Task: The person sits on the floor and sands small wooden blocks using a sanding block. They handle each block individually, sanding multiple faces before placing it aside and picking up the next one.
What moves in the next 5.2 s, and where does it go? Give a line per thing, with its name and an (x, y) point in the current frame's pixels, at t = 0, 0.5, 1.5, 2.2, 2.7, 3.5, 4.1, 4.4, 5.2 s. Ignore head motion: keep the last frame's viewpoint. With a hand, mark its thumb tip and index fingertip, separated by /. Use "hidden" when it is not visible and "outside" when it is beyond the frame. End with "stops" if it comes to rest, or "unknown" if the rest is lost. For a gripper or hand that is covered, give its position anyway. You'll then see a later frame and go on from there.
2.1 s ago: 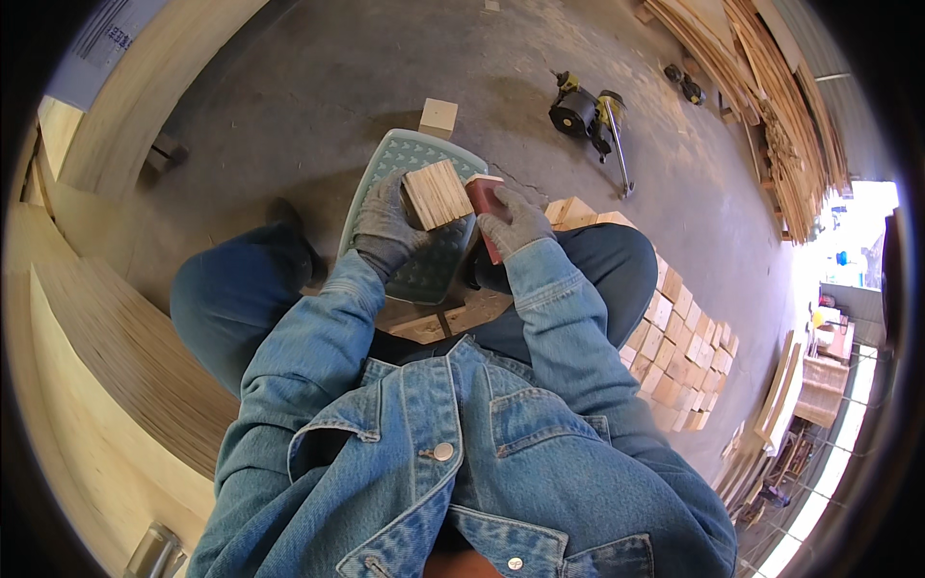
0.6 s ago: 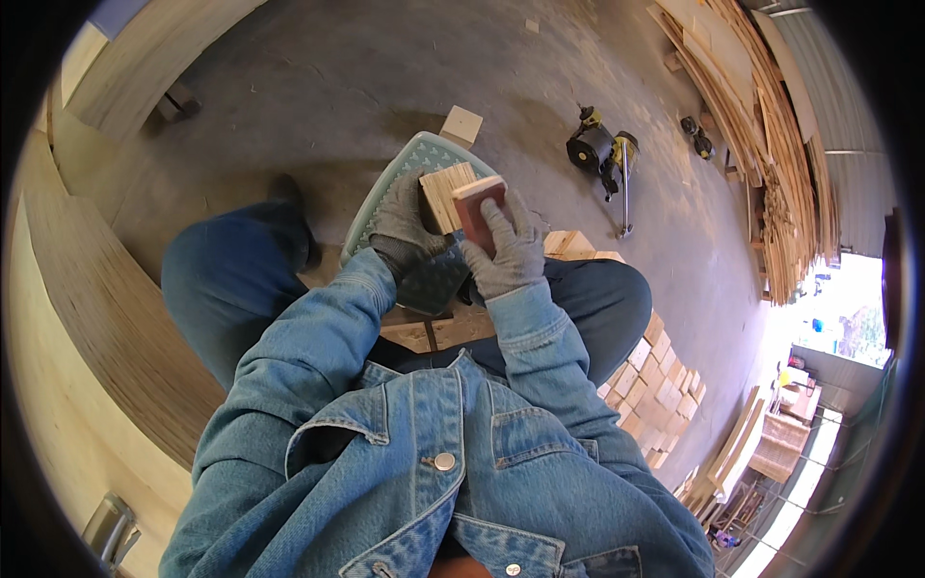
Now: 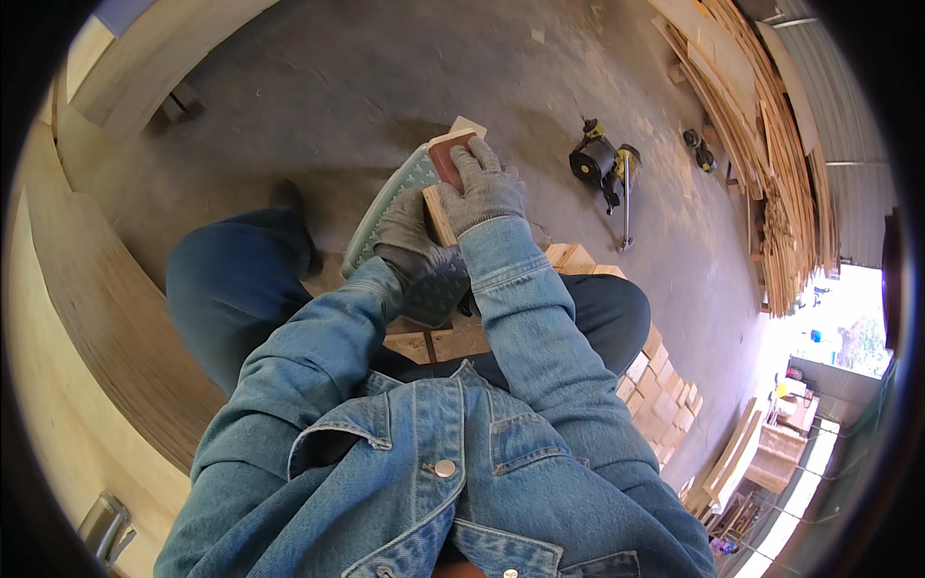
layered wooden block: (439, 215) (455, 204) hidden hidden (422, 199) (428, 201) (422, 196) (429, 210) (442, 216)
red sanding block: (455, 163) (459, 244) (420, 150) (418, 165) (456, 228) (465, 222) (458, 213) (459, 204) (471, 193)
left hand: (463, 233)/(445, 198) (450, 233)/(436, 194) (411, 196)/(423, 182) (399, 193)/(417, 183) (399, 191)/(422, 185) (427, 228)/(419, 183) (405, 189)/(427, 182) (438, 234)/(430, 195) (451, 240)/(432, 191)
right hand: (446, 196)/(458, 156) (452, 282)/(460, 239) (412, 199)/(418, 163) (407, 208)/(415, 172) (438, 259)/(451, 219) (452, 254)/(463, 217) (445, 244)/(458, 210) (445, 219)/(454, 185) (464, 225)/(477, 187)

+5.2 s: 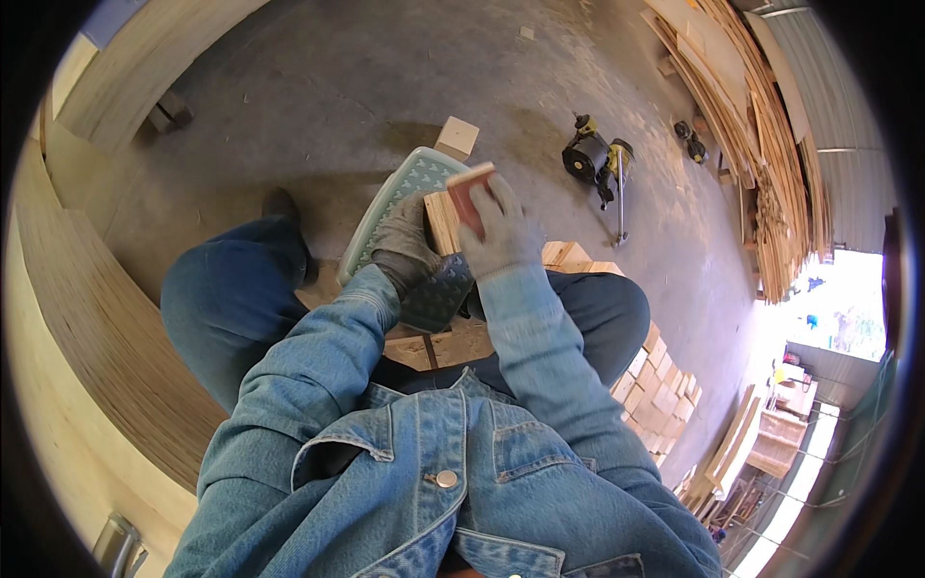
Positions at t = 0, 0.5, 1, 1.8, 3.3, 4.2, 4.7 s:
red sanding block: (474, 198) (491, 254) (454, 174) (491, 202) (482, 229) stops
left hand: (453, 245)/(434, 195) (449, 248)/(434, 197) (463, 245)/(445, 197) (453, 247)/(434, 193) (442, 188)/(432, 185) (392, 151)/(383, 140) (372, 161)/(368, 156)
right hand: (468, 231)/(480, 191) (480, 286)/(495, 245) (450, 208)/(463, 167) (478, 232)/(494, 191) (468, 264)/(485, 223) stops

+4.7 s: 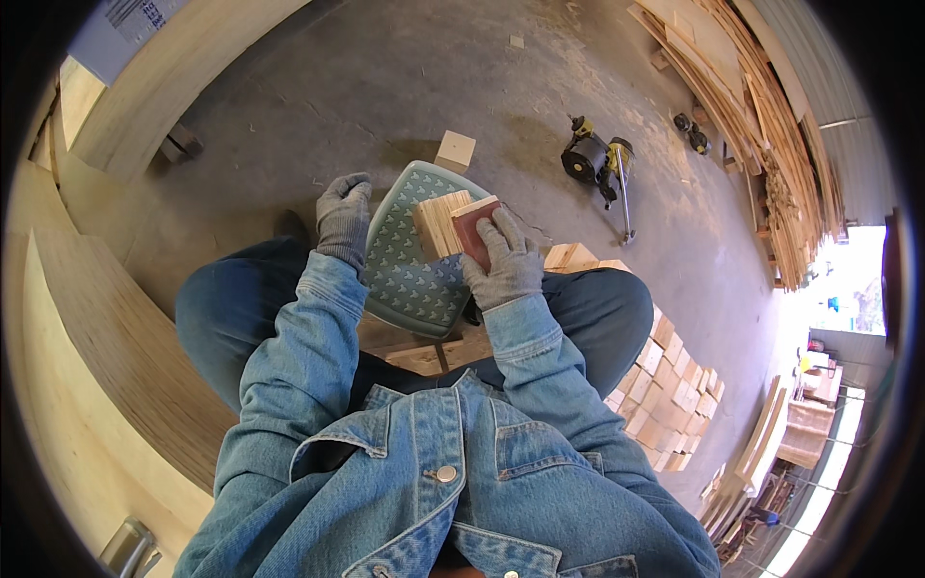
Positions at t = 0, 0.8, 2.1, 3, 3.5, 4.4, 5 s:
red sanding block: (477, 231) (492, 234) (505, 249) (448, 196) (469, 207) (461, 167) (466, 182)
left hand: (367, 179)/(364, 174) (432, 225)/(422, 219) (455, 260)/(433, 208) (467, 245)/(450, 210) (461, 249)/(437, 206) (466, 251)/(442, 206) (451, 245)/(436, 208)
right hand: (468, 262)/(481, 223) (485, 230)/(495, 210) (493, 255)/(514, 228) (443, 226)/(453, 186) (459, 233)/(469, 195) (454, 200)/(467, 162) (458, 207)/(462, 176)

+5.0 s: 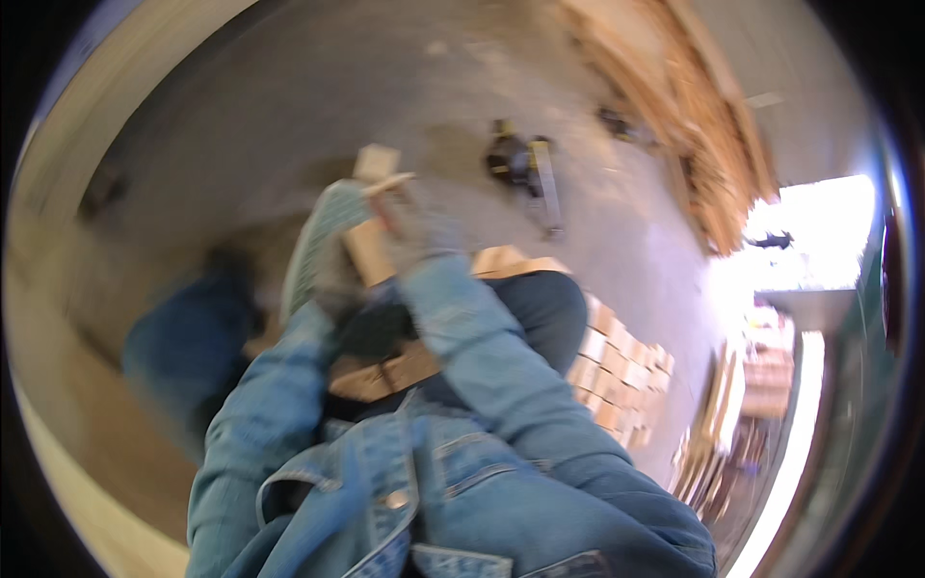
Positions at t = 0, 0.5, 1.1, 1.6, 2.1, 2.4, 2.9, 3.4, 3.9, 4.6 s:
layered wooden block: (370, 251) (359, 246) (373, 247) (392, 251) (387, 253) (386, 252) (366, 255) (377, 246) (344, 244) (342, 253)
red sanding block: (389, 204) (405, 262) (421, 260) (412, 213) (427, 268) (415, 225) (378, 231) (405, 278) (389, 254) (387, 252)
left hand: (382, 269)/(362, 233) (372, 271)/(357, 226) (383, 272)/(369, 234) (390, 277)/(365, 235) (385, 277)/(366, 235) (392, 277)/(366, 234) (391, 273)/(367, 232) (395, 275)/(374, 233) (310, 245)/(310, 219) (356, 208)/(352, 206)
right hand: (383, 230)/(384, 198) (395, 298)/(402, 254) (414, 256)/(414, 232) (402, 208)/(404, 189) (421, 268)/(432, 232) (403, 244)/(418, 207) (375, 268)/(381, 228) (399, 313)/(403, 272) (384, 287)/(376, 253) (387, 282)/(374, 255)

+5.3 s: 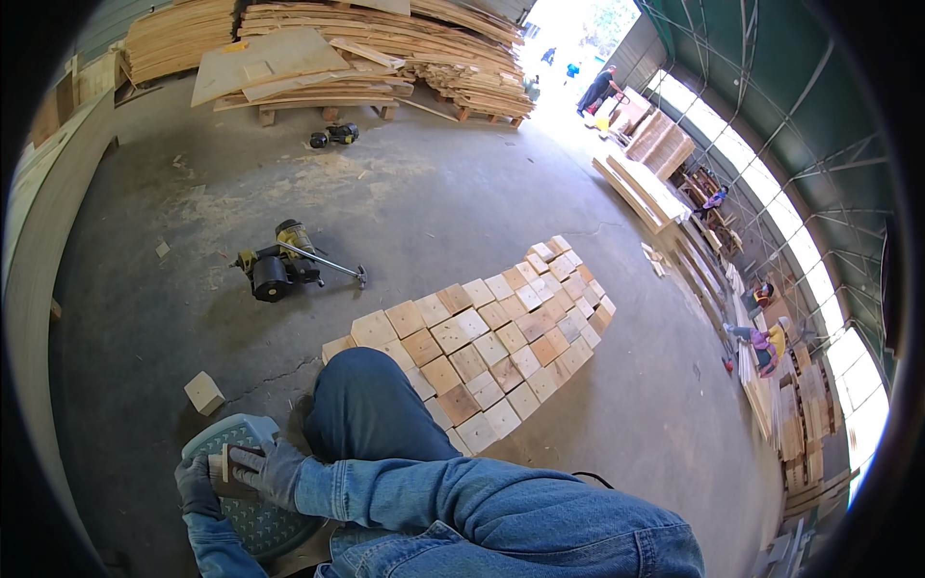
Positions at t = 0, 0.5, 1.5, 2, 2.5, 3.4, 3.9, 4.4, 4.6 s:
layered wooden block: (225, 475) (226, 476) (233, 470) (241, 468) (222, 468) (230, 471) (244, 468) stops
red sanding block: (240, 465) (241, 465) (246, 461) (261, 436) (254, 451) (278, 455) (243, 442) (283, 462) (238, 431)
left hand: (200, 451)/(205, 453) (184, 456)/(191, 459) (214, 486)/(219, 480) (240, 483)/(236, 477) (236, 491)/(209, 480) (259, 481)/(209, 466) (266, 483)/(215, 470) stops
right hand: (260, 488)/(236, 474) (259, 491)/(235, 473) (268, 487)/(244, 462) (256, 447)/(247, 415) (249, 459)/(236, 432) (266, 459)/(258, 437) (232, 445)/(226, 428) (271, 464)/(262, 439) (228, 439)/(222, 416)

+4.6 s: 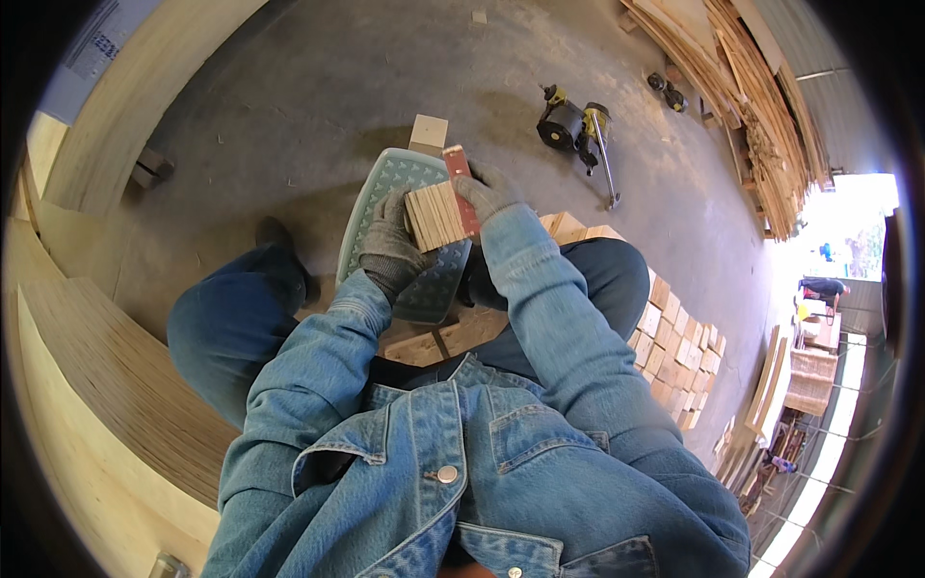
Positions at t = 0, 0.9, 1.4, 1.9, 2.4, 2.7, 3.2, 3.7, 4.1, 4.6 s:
layered wooden block: (435, 215) (428, 218) (431, 211) (420, 212) (419, 224) (433, 204) (426, 220) (436, 208) (419, 220) (416, 221)
red sanding block: (462, 189) (441, 156) (454, 230) (439, 213) (424, 163) (445, 238) (431, 157) (451, 232) (437, 188) (421, 169)
right hand: (452, 184)/(458, 165) (434, 185)/(442, 147) (444, 261)/(455, 214) (430, 247)/(442, 200) (412, 197)/(425, 153) (436, 269)/(445, 219) (422, 187)/(431, 146) (443, 265)/(451, 219) (431, 223)/(442, 177) (421, 202)/(430, 159)

